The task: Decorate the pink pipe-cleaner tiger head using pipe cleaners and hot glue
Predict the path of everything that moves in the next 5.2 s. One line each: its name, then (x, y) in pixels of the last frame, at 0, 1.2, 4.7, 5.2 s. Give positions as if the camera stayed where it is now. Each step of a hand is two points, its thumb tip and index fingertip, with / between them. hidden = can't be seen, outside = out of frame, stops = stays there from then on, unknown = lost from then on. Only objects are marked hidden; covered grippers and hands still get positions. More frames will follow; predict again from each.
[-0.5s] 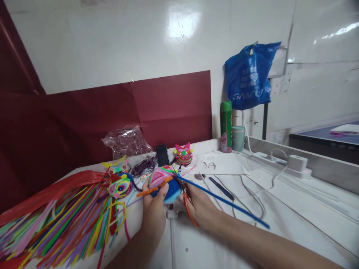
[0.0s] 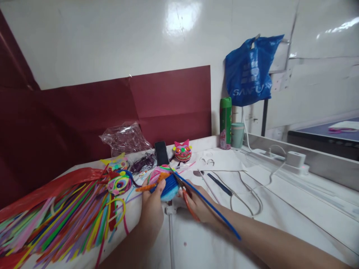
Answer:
pink pipe-cleaner tiger head with orange ears and blue base: (163, 184) (148, 205) (139, 203) (140, 204)
red-handled scissors: (186, 199) (212, 181) stops
left hand: (163, 180)/(154, 173) (145, 213)/(142, 195) (137, 209)/(136, 194) (137, 209)/(137, 194)
right hand: (180, 190)/(179, 189) (209, 173)/(206, 171) unknown

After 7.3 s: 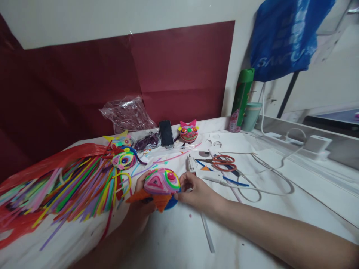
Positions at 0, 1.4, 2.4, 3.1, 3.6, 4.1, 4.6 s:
left hand: (159, 199)/(151, 173) (159, 188)/(155, 175) (165, 193)/(155, 179) (164, 191)/(152, 181) (170, 198)/(151, 175) (170, 196)/(151, 175) (163, 192)/(150, 177)
right hand: (175, 196)/(181, 186) (177, 187)/(180, 185) (181, 193)/(171, 185) (179, 197)/(169, 191) (179, 203)/(163, 192) (177, 202)/(163, 192) (180, 202)/(168, 198)

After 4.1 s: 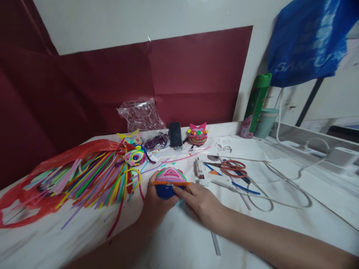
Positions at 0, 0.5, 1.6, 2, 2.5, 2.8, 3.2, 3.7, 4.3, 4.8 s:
left hand: (178, 194)/(161, 172) (172, 189)/(160, 174) (170, 190)/(161, 175) (161, 186)/(164, 172) (161, 181)/(158, 170) (159, 180)/(158, 171) (168, 196)/(165, 171) (166, 195)/(165, 171) (160, 181)/(162, 174) (173, 200)/(165, 175)
right hand: (185, 201)/(172, 189) (188, 201)/(177, 195) (190, 197)/(177, 185) (185, 189)/(186, 168) (183, 192)/(183, 185) (181, 197)/(185, 200) (187, 187)/(186, 181) (186, 196)/(186, 184) (184, 196)/(185, 180) (184, 199)/(185, 180)

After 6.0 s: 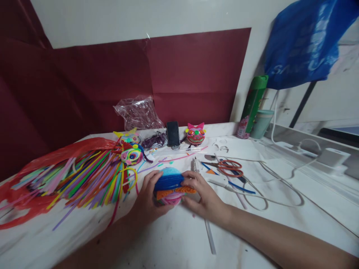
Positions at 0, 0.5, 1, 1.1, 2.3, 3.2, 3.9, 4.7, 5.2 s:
pink pipe-cleaner tiger head with orange ears and blue base: (169, 187) (170, 186) (168, 184) (167, 184) (170, 179) (171, 179) (177, 186) (177, 188) (178, 186)
left hand: (170, 200)/(163, 173) (170, 199)/(163, 173) (167, 197)/(159, 170) (166, 196)/(158, 170) (167, 190)/(157, 170) (167, 190)/(157, 170) (162, 185)/(161, 172) (170, 158)/(171, 149) (121, 153)/(122, 151)
right hand: (184, 197)/(180, 186) (185, 196)/(178, 188) (185, 193)/(179, 177) (183, 195)/(178, 176) (184, 187)/(181, 171) (184, 189)/(181, 171) (179, 202)/(180, 174) (179, 203)/(179, 174) (180, 199)/(180, 172)

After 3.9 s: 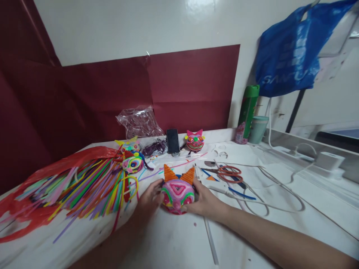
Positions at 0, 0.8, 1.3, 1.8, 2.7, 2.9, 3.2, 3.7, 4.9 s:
pink pipe-cleaner tiger head with orange ears and blue base: (178, 194) (178, 196) (179, 193) (179, 192) (173, 184) (173, 184) (173, 182) (174, 176) (174, 170)
left hand: (164, 193)/(162, 180) (170, 166)/(171, 157) (124, 162)/(124, 160) (143, 174)/(141, 178) (172, 197)/(163, 173) (173, 199)/(161, 174) (166, 189)/(160, 173) (161, 184)/(158, 175) unknown
right hand: (181, 209)/(180, 181) (180, 211)/(180, 182) (181, 206)/(181, 180) (181, 204)/(181, 180) (184, 192)/(181, 176) (184, 191)/(181, 177) (186, 188)/(183, 176) (198, 185)/(193, 186) (185, 173)/(180, 163)

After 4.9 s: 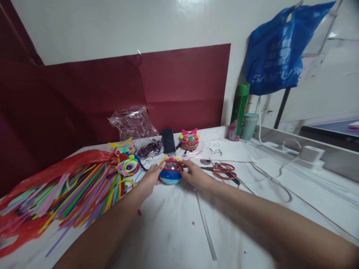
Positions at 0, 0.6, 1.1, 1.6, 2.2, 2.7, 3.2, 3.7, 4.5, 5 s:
pink pipe-cleaner tiger head with orange ears and blue base: (171, 171) (165, 168) (161, 168) (166, 171) (160, 165) (165, 167) (164, 166) (165, 167) (170, 171) (160, 182)
right hand: (182, 173)/(176, 163) (172, 178)/(177, 180) (186, 157)/(189, 164) (181, 171)/(178, 174) (175, 175)/(175, 179) (177, 177)/(176, 180) (177, 178)/(181, 184) (179, 168)/(179, 167) (172, 174)/(174, 164) (167, 190)/(168, 171)

